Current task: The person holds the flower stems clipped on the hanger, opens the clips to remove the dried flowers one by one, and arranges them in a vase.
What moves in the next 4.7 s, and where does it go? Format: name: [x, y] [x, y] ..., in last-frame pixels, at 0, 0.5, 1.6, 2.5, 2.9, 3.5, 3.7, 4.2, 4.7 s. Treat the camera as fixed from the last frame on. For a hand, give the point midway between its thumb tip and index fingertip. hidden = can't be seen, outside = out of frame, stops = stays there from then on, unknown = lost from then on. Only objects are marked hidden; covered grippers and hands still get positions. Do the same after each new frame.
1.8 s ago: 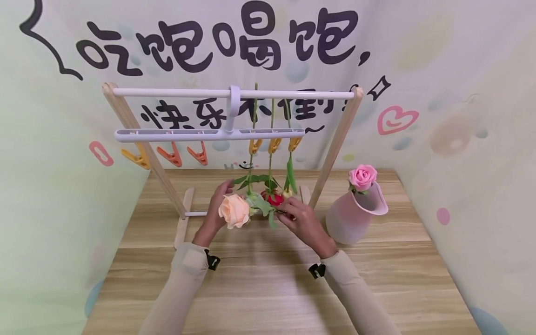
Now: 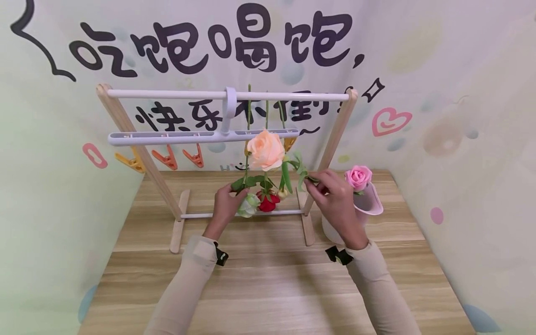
peach rose: [271, 154] [306, 127] [340, 140] [329, 161] [336, 158] [345, 155] [341, 162] [342, 170] [340, 171]
right hand: [306, 180] [331, 164] [355, 171] [351, 180] [351, 185] [354, 187] [356, 190] [358, 199] [358, 198]

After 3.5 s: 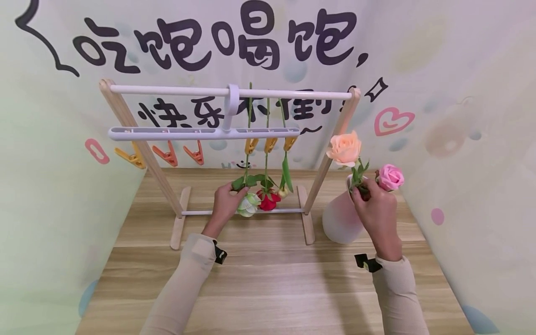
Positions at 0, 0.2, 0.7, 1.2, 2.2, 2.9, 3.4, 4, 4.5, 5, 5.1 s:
peach rose: [347, 154] [343, 162] [344, 170] stops
pale green rose: [248, 197] [248, 197] [247, 197] [248, 197] [248, 197] [247, 197] [248, 197] [247, 200] [240, 209] [233, 218] [232, 219]
left hand: [245, 187] [245, 187] [245, 187] [246, 187] [246, 187] [246, 187] [247, 188] [245, 190] [241, 202] [235, 211] [234, 213]
right hand: [356, 186] [357, 190] [360, 198] [359, 198] [298, 164] [249, 144] stops

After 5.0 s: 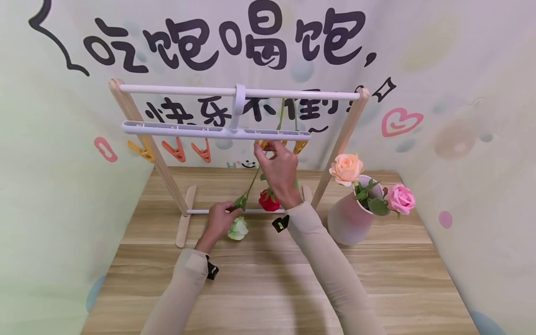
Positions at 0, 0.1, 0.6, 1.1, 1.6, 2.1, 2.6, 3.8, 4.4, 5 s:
pale green rose: [239, 217] [238, 219] [235, 226] [230, 232] [222, 240] [218, 247] [216, 250] [214, 246] [215, 244] [231, 226]
left hand: [241, 211] [240, 212] [238, 218] [234, 221] [226, 231] [226, 235] [226, 238] [225, 233] [224, 224] [229, 205]
right hand: [258, 143] [259, 143] [260, 143] [262, 153] [254, 198] [241, 220] [239, 223] [246, 231] [251, 234] [266, 230]

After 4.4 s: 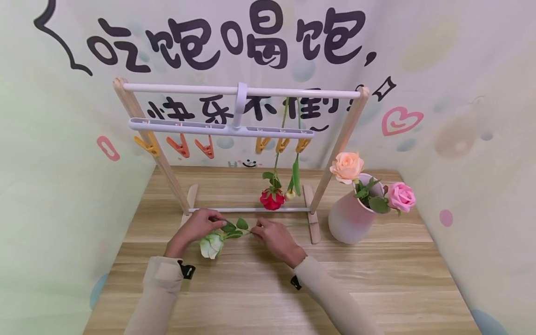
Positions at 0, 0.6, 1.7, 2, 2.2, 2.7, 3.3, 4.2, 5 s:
pale green rose: [217, 242] [233, 225] [250, 198] [253, 190] [259, 181] [277, 158] [293, 134] [323, 98] [363, 72]
left hand: [225, 223] [230, 204] [231, 192] [237, 192] [243, 191] [253, 185] [264, 183] [273, 177] [277, 175]
right hand: [253, 233] [268, 228] [283, 214] [287, 208] [291, 202] [305, 186] [320, 171] [339, 144] [363, 129]

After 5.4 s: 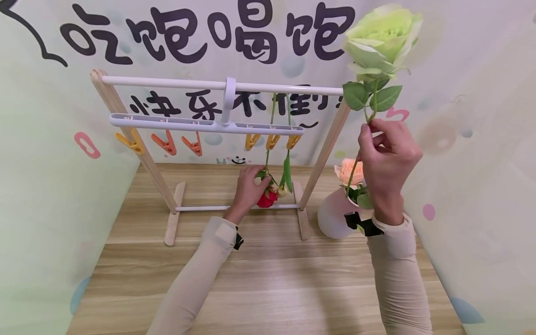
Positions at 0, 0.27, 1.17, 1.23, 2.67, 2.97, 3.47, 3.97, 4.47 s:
pale green rose: [379, 61] [382, 61] [359, 102] [358, 104] [346, 148] [348, 154] [350, 159] [352, 164] [355, 167]
right hand: [366, 124] [371, 122] [359, 148] [358, 150] [348, 181] [349, 185] [349, 189] [350, 192] [342, 198]

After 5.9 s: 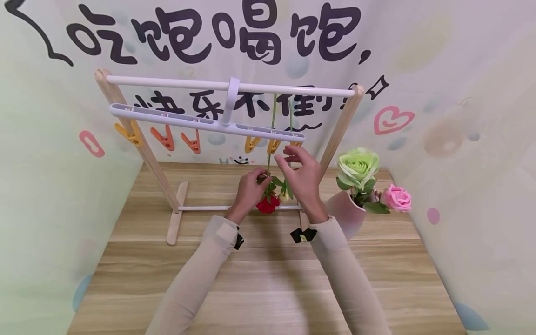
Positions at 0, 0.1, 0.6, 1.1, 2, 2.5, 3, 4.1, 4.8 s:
red rose: [269, 195] [269, 196] [267, 197] [267, 197] [247, 213] [240, 230] [234, 243] [222, 251] [225, 240]
left hand: [270, 176] [270, 176] [269, 177] [270, 176] [256, 191] [250, 206] [245, 220] [238, 229] [234, 230]
right hand: [280, 152] [278, 150] [272, 143] [274, 142] [278, 142] [277, 141] [276, 140] [250, 211] [245, 226]

